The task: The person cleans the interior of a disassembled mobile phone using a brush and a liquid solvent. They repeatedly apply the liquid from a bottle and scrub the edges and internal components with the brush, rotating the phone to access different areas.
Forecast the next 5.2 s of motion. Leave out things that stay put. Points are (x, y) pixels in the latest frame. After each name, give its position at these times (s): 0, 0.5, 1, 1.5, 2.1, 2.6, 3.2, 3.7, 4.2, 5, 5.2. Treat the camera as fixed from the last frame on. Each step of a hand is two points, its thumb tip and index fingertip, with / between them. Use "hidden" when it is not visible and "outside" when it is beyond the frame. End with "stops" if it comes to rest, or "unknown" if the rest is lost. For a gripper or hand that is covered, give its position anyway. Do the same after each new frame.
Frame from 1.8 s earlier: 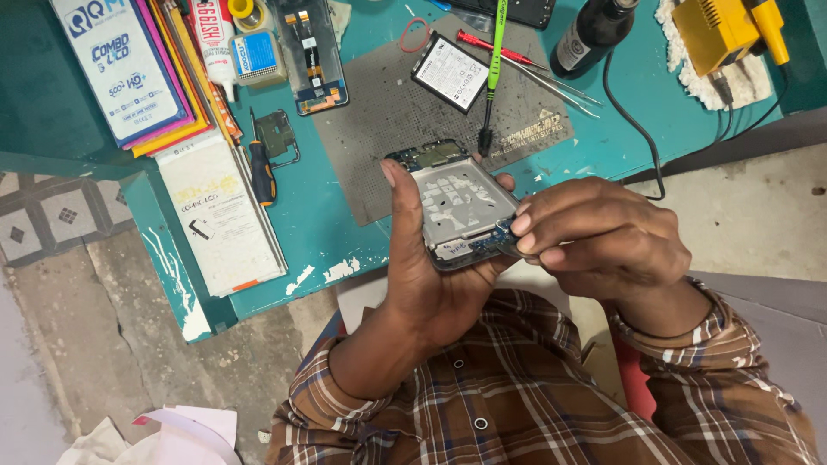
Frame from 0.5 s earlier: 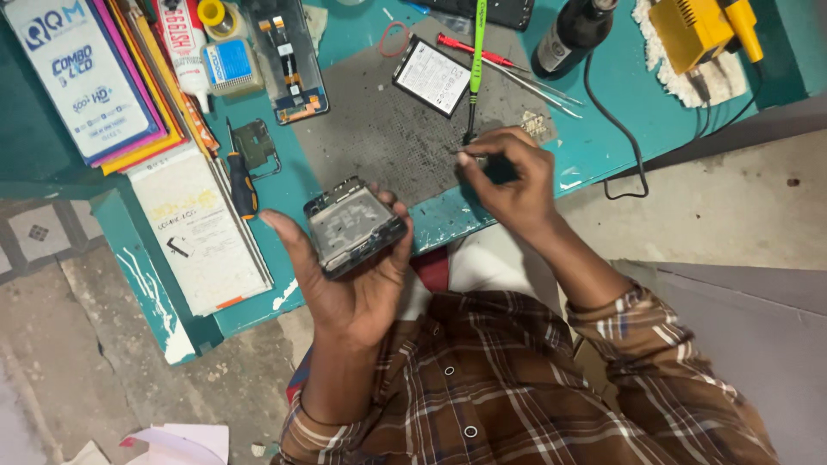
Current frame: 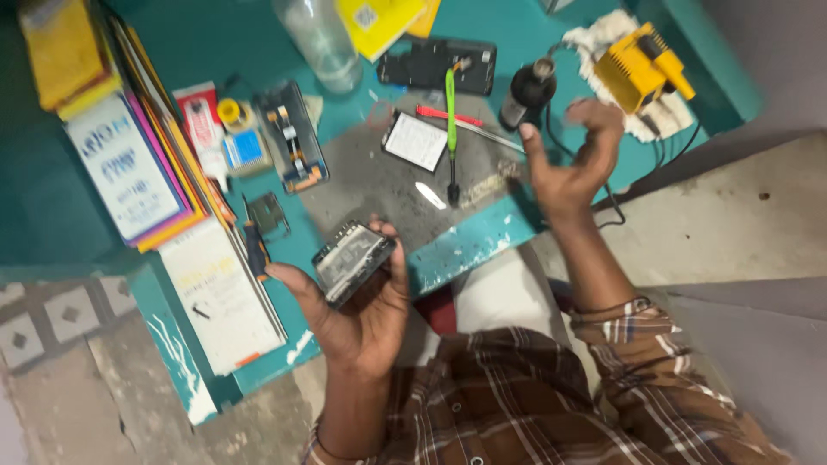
disassembled phone chassis: (353, 262) (409, 237) (424, 236) (416, 242) (411, 246) (412, 244) (412, 244) (412, 245) (410, 245) (375, 272) (373, 269)
dark solvent bottle: (527, 94) (529, 85) (469, 96) (442, 119) (435, 133) (435, 144) (430, 157) (428, 160) (419, 170) (537, 81) (527, 88)
left hand: (269, 271)/(363, 222) (309, 253)/(416, 192) (322, 242)/(420, 184) (314, 250)/(416, 173) (310, 253)/(414, 174) (316, 252)/(415, 179) (326, 247)/(421, 184) (321, 253)/(412, 181) (323, 250)/(417, 181) (289, 289)/(390, 235) (287, 285)/(383, 227)
right hand: (516, 126)/(560, 107) (498, 110)/(551, 52) (494, 111)/(468, 108) (468, 136)/(437, 142) (465, 166)/(432, 160) (471, 164)/(437, 163) (472, 169)/(439, 171) (474, 160)/(449, 173) (472, 168)/(446, 178) (513, 95)/(577, 46) (497, 142)/(499, 110)

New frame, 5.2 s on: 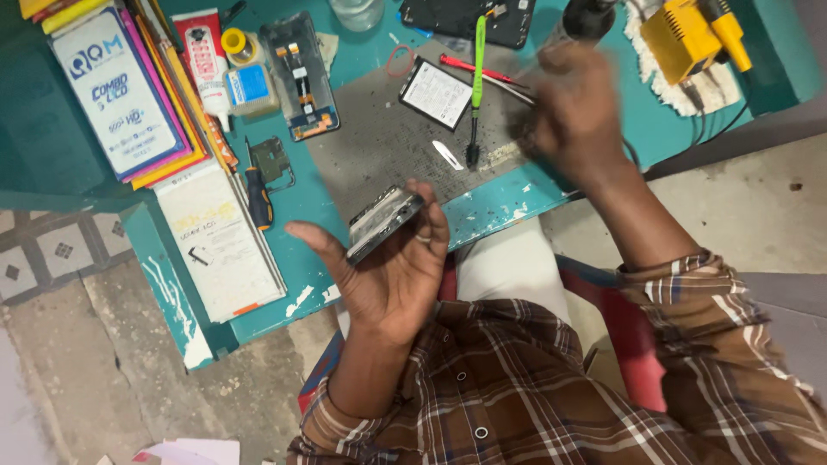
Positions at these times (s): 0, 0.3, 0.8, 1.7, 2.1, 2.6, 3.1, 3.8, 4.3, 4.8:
disassembled phone chassis: (384, 223) (387, 223) (376, 216) (344, 244) (367, 324) (409, 353) (421, 352) (410, 343) (305, 209) (418, 180)
green and black toothbrush: (477, 93) (484, 80) (577, 89) (531, 200) (458, 199) (442, 221) (456, 210) (452, 206) (493, 226) (563, 203)
left hand: (291, 231)/(398, 179) (291, 232)/(390, 173) (322, 255)/(380, 160) (446, 321)/(318, 169) (387, 361)/(383, 242) (325, 366)/(373, 290) (432, 389)/(394, 357) (416, 380)/(382, 320) (327, 277)/(318, 151) (320, 186)/(434, 143)
right hand: (525, 99)/(533, 62) (493, 161)/(460, 148) (574, 122)/(577, 83) (537, 203)/(535, 161) (519, 232)/(539, 210) (510, 262)/(538, 244) (493, 299)/(515, 248) (489, 282)/(497, 250) (558, 244)/(557, 222) (587, 210)/(575, 179)

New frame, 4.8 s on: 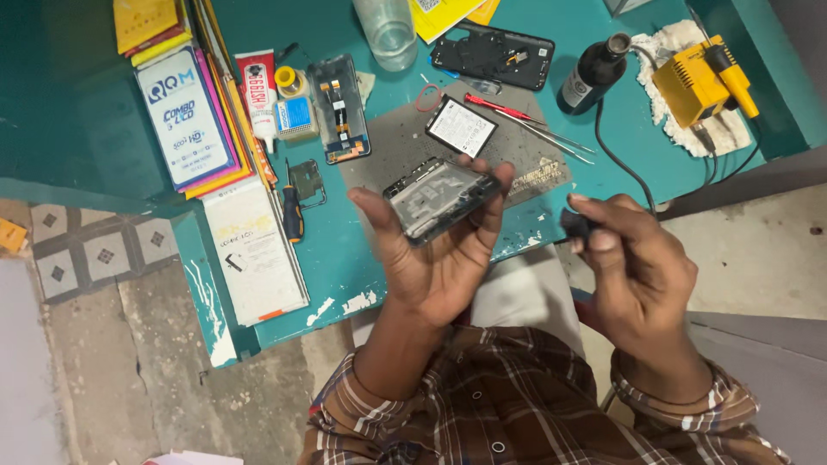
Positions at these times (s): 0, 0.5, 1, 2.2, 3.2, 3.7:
disassembled phone chassis: (442, 199) (428, 213) (483, 215) (471, 236) (441, 233) (455, 219)
green and black toothbrush: (576, 227) (571, 239) (566, 250) (567, 216) (511, 239) (548, 186)
left hand: (354, 200)/(458, 167) (389, 217)/(446, 175) (404, 249)/(506, 237) (504, 272)/(495, 262) (488, 258)/(492, 242) (465, 214)/(458, 205)
right hand: (598, 233)/(587, 205) (496, 217)/(504, 207) (523, 246)/(530, 216) (555, 256)/(555, 183) (520, 265)/(527, 250) (552, 212)/(563, 183)

